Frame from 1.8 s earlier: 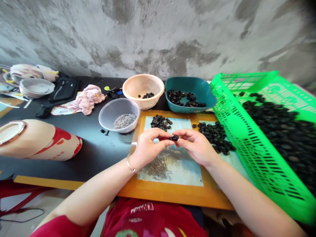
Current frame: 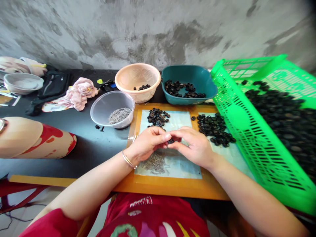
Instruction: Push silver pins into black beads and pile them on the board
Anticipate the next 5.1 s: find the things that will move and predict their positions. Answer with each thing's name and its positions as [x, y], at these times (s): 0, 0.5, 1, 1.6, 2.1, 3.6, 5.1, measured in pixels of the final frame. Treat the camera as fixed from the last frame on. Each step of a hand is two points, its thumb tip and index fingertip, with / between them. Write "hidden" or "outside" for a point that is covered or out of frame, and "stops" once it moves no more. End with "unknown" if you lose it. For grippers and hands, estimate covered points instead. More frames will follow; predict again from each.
left hand: [172, 136]/[166, 140] [172, 136]/[169, 139] [173, 135]/[167, 141] [177, 147]/[177, 135] [180, 148]/[177, 133] [164, 135]/[166, 133] [167, 134]/[166, 128]
right hand: [168, 145]/[165, 138] [170, 142]/[166, 135] [169, 144]/[166, 137] [172, 140]/[169, 137] [173, 141]/[169, 135] [164, 152]/[163, 154] [168, 146]/[165, 146]

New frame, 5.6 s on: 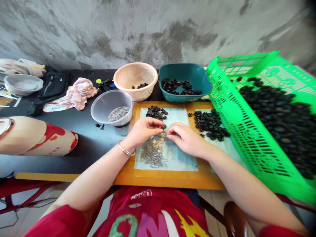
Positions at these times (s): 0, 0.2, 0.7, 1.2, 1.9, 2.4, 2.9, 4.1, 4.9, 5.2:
black bead: hidden hidden hidden [197, 114] [170, 125] [169, 127] [170, 127] [167, 132] stops
silver pin: [164, 136] [167, 132] [168, 130] hidden hidden hidden hidden hidden hidden hidden
left hand: [165, 131]/[164, 125] [166, 133]/[165, 128] [167, 134]/[167, 131] [168, 129]/[165, 125] [168, 128]/[165, 123] [169, 130]/[166, 125] [168, 130]/[166, 126] [168, 128]/[165, 131] [169, 130]/[166, 135] [170, 129]/[167, 134]
right hand: [168, 135]/[168, 138] [170, 131]/[171, 133] [169, 131]/[169, 134] [190, 114]/[191, 110] [170, 128]/[165, 122] [168, 131]/[168, 126] [168, 129]/[168, 126] [166, 136]/[166, 129] [165, 139]/[160, 128] [166, 137]/[161, 127]

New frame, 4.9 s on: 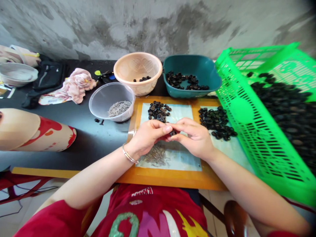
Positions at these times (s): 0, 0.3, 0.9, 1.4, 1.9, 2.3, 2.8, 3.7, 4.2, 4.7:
black bead: [173, 132] [173, 131] [176, 131] [276, 84] hidden hidden hidden hidden hidden hidden
small black bead: hidden hidden hidden [162, 127] [162, 127] [164, 125] [170, 128] [168, 131] [173, 127] [172, 126]
left hand: [176, 128]/[171, 134] [176, 128]/[172, 132] [181, 136]/[178, 128] [163, 115]/[162, 109] [163, 129]/[165, 128] [164, 127]/[169, 123] [171, 131]/[172, 128] [168, 131]/[174, 129] [175, 130]/[173, 126] [173, 128]/[172, 122]
right hand: [170, 137]/[165, 126] [170, 135]/[166, 125] [174, 131]/[170, 130] [285, 87]/[259, 79] [164, 147]/[162, 149] [170, 140]/[170, 143] [170, 127]/[175, 128] [170, 132]/[172, 134] [183, 117]/[185, 115] [199, 112]/[197, 111]

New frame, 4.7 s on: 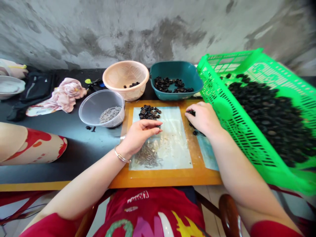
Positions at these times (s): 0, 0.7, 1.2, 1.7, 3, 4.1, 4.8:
black bead: [191, 113] [164, 125] [163, 128] [164, 128] [163, 133] [163, 135] [163, 139]
left hand: [161, 129]/[161, 123] [161, 129]/[156, 124] [161, 131]/[158, 126] [162, 131]/[159, 126] [162, 132]/[161, 132] [161, 133]/[160, 135] [162, 138]/[160, 139]
right hand: [186, 113]/[185, 112] [164, 130]/[162, 122] [164, 131]/[160, 127] [165, 131]/[161, 127] [161, 138]/[159, 128] [159, 140]/[153, 129] [158, 145]/[152, 137]

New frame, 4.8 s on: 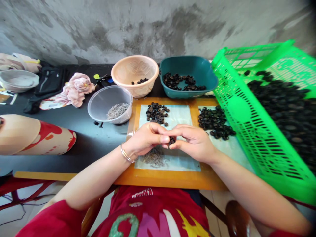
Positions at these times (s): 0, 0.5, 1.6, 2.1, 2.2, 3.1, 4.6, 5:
black bead: [172, 140] [171, 144] [175, 135] [172, 134] [172, 134] [173, 136] [175, 132] [184, 126]
left hand: [172, 139]/[169, 139] [172, 145]/[169, 144] [176, 141]/[172, 130] [183, 146]/[178, 123] [183, 145]/[178, 124] [179, 143]/[177, 122] [174, 131]/[174, 136] [168, 121]/[171, 123]
right hand: [168, 146]/[161, 137] [167, 150]/[163, 144] [171, 139]/[170, 132] [168, 137]/[168, 131] [168, 136]/[167, 131] [170, 140]/[168, 134] [170, 136]/[165, 128] [177, 129]/[176, 127]

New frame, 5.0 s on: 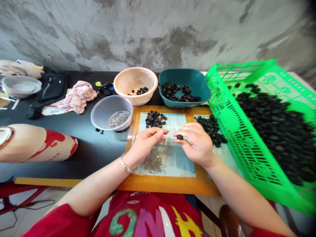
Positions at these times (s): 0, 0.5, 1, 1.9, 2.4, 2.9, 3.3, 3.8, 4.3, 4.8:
small black bead: hidden hidden [154, 134] [164, 137] [162, 138] [166, 138] [166, 137] [167, 135] stops
black bead: hidden hidden hidden hidden hidden hidden hidden hidden [197, 123] [176, 131]
left hand: [165, 132]/[169, 132] [153, 126]/[153, 122] [154, 138]/[160, 134] [164, 141]/[165, 136] [163, 140]/[164, 139] [166, 141]/[168, 138] [166, 139]/[168, 137] [167, 137]/[166, 132] stops
right hand: [174, 140]/[172, 137] [297, 100]/[270, 97] [156, 150]/[156, 149] [166, 135]/[169, 136] [165, 138]/[165, 139] [166, 138]/[169, 137] [167, 136]/[168, 138] [174, 129]/[173, 127] [195, 125]/[196, 125] [176, 134]/[170, 130]

